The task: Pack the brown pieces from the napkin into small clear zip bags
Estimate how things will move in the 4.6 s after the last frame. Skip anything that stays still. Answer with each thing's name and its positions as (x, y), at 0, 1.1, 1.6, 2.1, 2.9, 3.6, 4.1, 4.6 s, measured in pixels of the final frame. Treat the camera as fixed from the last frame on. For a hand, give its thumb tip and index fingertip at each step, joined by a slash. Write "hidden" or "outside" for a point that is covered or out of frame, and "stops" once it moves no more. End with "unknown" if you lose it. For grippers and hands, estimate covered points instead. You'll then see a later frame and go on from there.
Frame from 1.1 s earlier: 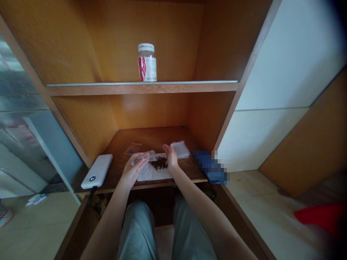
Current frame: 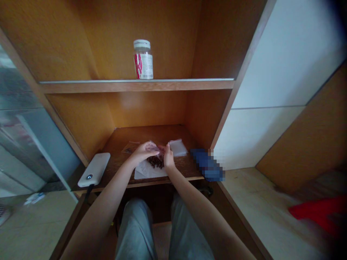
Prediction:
small clear zip bag: (154, 149) (150, 147) (151, 152) (152, 153) (151, 154) (150, 158) (151, 160) (151, 161)
left hand: (158, 154)/(158, 148) (144, 153)/(145, 150) (143, 152)/(144, 152) (144, 154)/(145, 154) (146, 155)/(146, 154) (145, 154)/(147, 155) stops
right hand: (168, 144)/(158, 147) (161, 147)/(159, 148) (163, 147)/(160, 148) (163, 147)/(160, 148) (155, 152)/(154, 154) stops

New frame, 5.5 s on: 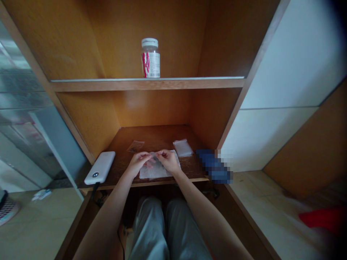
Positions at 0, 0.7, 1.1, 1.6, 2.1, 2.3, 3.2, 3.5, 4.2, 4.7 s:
small clear zip bag: (155, 165) (155, 167) (153, 165) (153, 158) (155, 153) (154, 152) (181, 142) (181, 144) stops
left hand: (152, 156)/(154, 157) (153, 159)/(154, 158) (150, 156)/(151, 156) (147, 152)/(150, 154) (151, 154)/(152, 154) (150, 153)/(151, 154) (152, 155)/(153, 156) (152, 155)/(153, 157) (139, 149)/(139, 147) (138, 152)/(138, 148)
right hand: (157, 154)/(156, 156) (153, 160)/(154, 160) (157, 157)/(156, 158) (162, 149)/(158, 153) (163, 149)/(164, 145) (162, 150)/(160, 150) (181, 143)/(180, 142) (182, 147)/(179, 143) (182, 146)/(180, 142) (183, 144)/(181, 141)

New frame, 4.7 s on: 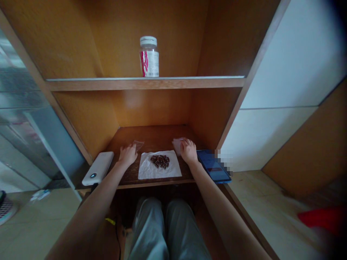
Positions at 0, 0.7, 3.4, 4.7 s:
small clear zip bag: (136, 147) (135, 152) (137, 159) (137, 161)
left hand: (137, 152)/(137, 148) (131, 156)/(130, 153) (136, 157)/(135, 158) (142, 161)/(140, 150)
right hand: (183, 145)/(180, 141) (181, 144)/(178, 142) (144, 156)/(145, 159) (143, 161)/(143, 162)

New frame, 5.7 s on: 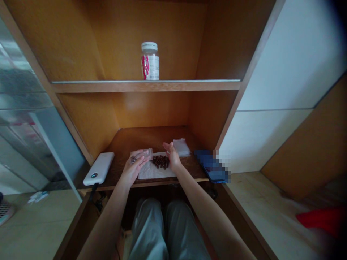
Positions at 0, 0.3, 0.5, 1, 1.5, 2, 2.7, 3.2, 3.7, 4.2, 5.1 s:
small clear zip bag: (141, 156) (155, 154) (160, 151) (160, 150) (155, 149) (153, 146) (156, 147) (153, 152) (151, 151) (154, 159) (153, 163)
left hand: (143, 158)/(143, 152) (158, 157)/(157, 151) (165, 157)/(164, 152) (164, 155)/(164, 150) (160, 151)/(159, 147) (157, 152)/(156, 144) (150, 153)/(151, 151) (148, 156)/(148, 156) (145, 155)/(144, 155) (149, 157)/(148, 156) (148, 157)/(149, 158)

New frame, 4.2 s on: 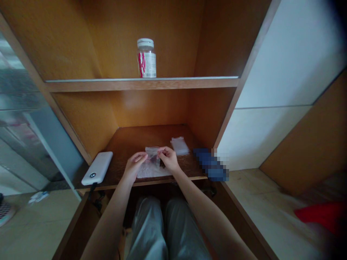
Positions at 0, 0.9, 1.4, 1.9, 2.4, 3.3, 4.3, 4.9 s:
small clear zip bag: (152, 158) (152, 163) (153, 166) (153, 167) (152, 166) (152, 163) (152, 153) (177, 141)
left hand: (147, 156)/(147, 155) (146, 156)/(148, 157) (149, 158)/(150, 158) (151, 159)/(152, 160) (149, 158)/(150, 158) (147, 156)/(150, 156) (146, 156)/(146, 155) (145, 155)/(146, 156)
right hand: (158, 152)/(159, 152) (158, 153)/(157, 157) (155, 156)/(153, 159) (153, 160)/(151, 160) (153, 158)/(152, 159) (155, 154)/(155, 160) (161, 150)/(157, 151) (178, 140)/(178, 137)

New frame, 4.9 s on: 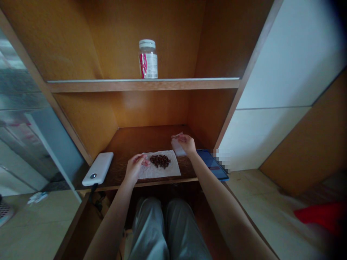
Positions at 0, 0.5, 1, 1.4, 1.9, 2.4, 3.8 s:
small clear zip bag: (178, 142) (179, 145) (179, 146) (178, 145) (178, 144) (178, 144) (154, 154)
left hand: (146, 156)/(147, 156) (145, 156)/(146, 157) (139, 156)/(140, 155) (140, 156)/(141, 155) (140, 156)/(141, 156) (141, 156)/(142, 156) (147, 155)/(140, 150)
right hand: (179, 140)/(178, 137) (184, 143)/(182, 139) (186, 145)/(182, 141) (176, 146)/(182, 141) (177, 147)/(182, 141) (178, 147)/(181, 142) (163, 155)/(161, 158)

